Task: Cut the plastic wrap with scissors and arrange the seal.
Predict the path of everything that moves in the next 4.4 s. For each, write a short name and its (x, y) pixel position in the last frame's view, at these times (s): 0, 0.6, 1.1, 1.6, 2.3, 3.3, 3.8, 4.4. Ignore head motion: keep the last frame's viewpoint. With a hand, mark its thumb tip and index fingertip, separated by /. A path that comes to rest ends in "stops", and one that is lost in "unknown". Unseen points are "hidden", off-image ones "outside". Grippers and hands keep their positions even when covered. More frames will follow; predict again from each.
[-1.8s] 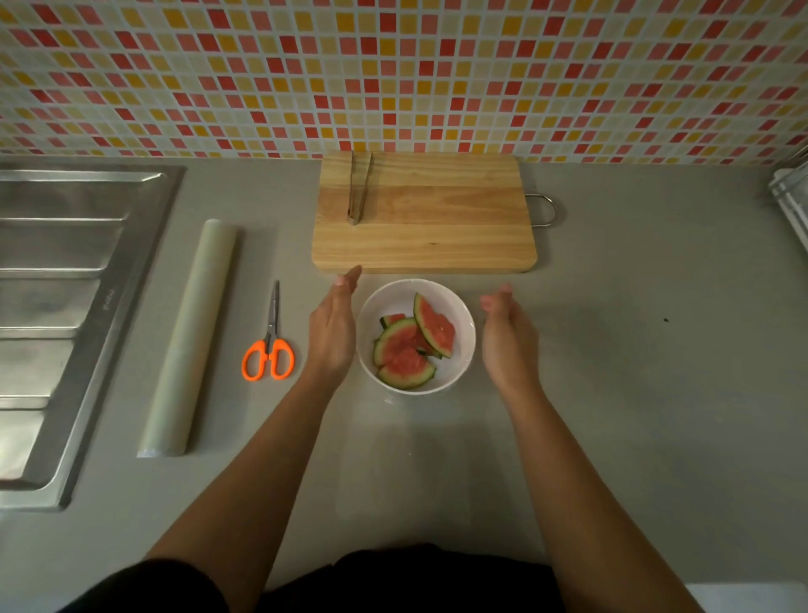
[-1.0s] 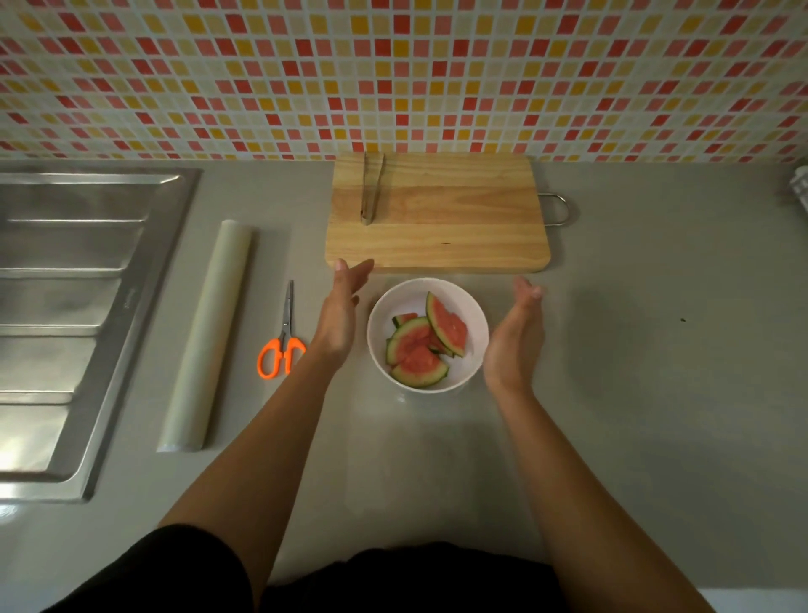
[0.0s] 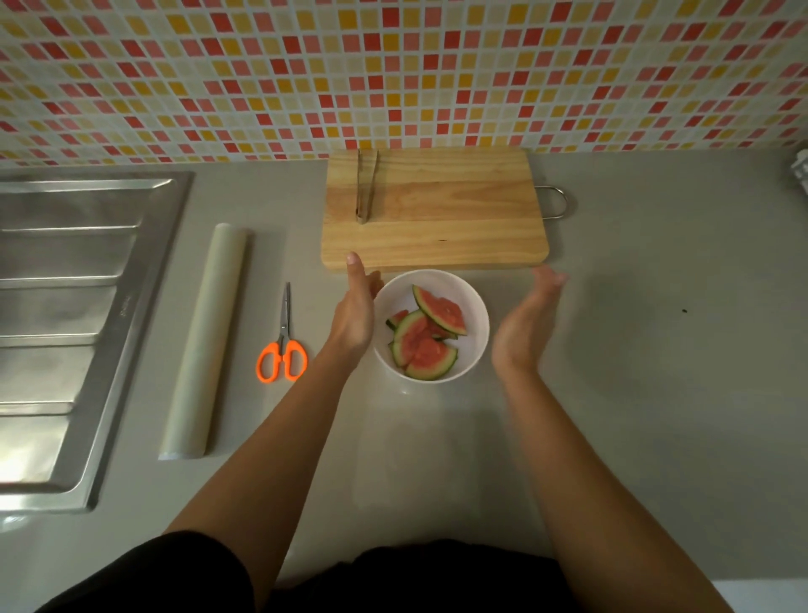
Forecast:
white plastic-wrapped bowl of watermelon slices: (431, 326) (429, 324) (429, 325) (429, 322) (445, 333) stops
left hand: (352, 254)/(389, 274) (361, 271)/(399, 270) (338, 260)/(371, 258) (368, 252)/(416, 266) (370, 267)/(402, 264) (357, 269)/(388, 271) (389, 275)/(427, 286) (371, 286)/(396, 324)
right hand: (559, 277)/(538, 268) (501, 291)/(473, 286) (542, 293)/(523, 277) (500, 274)/(463, 271) (545, 300)/(504, 286) (553, 274)/(515, 269) (527, 256)/(480, 278) (530, 239)/(491, 253)

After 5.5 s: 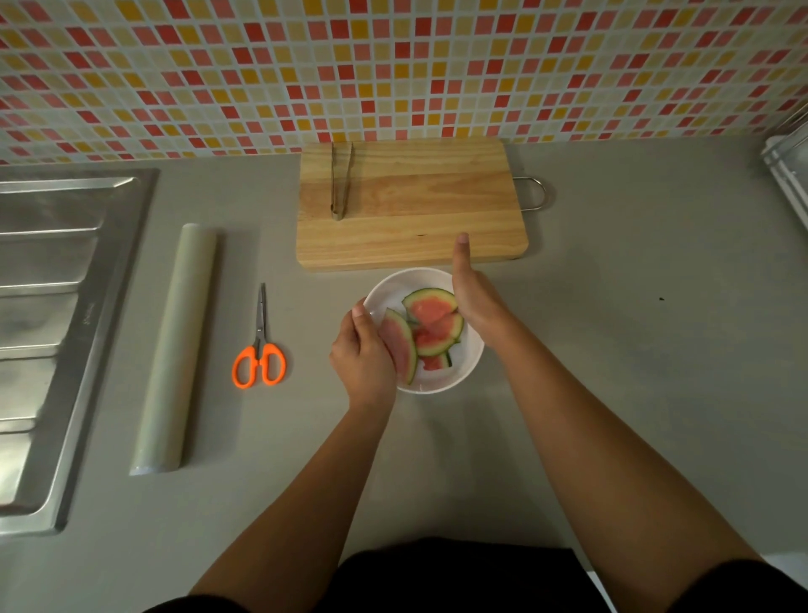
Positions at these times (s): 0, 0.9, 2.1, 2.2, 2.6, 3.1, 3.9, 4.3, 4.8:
white plastic-wrapped bowl of watermelon slices: (423, 330) (417, 311) (423, 323) (423, 323) (418, 323) (414, 321) (429, 325) (425, 327) (428, 333)
left hand: (353, 309)/(374, 306) (336, 319)/(360, 321) (351, 289)/(373, 277) (350, 292)/(372, 278) (343, 294)/(355, 281) (350, 297)/(335, 287) (341, 302)/(349, 296) (356, 268)/(387, 269) (366, 269)/(399, 265)
right hand: (461, 232)/(444, 285) (477, 274)/(458, 291) (450, 229)/(448, 299) (446, 225)/(445, 297) (423, 220)/(442, 290) (419, 203)/(417, 289) (522, 252)/(463, 295) (476, 246)/(430, 261) (477, 263)/(434, 266)

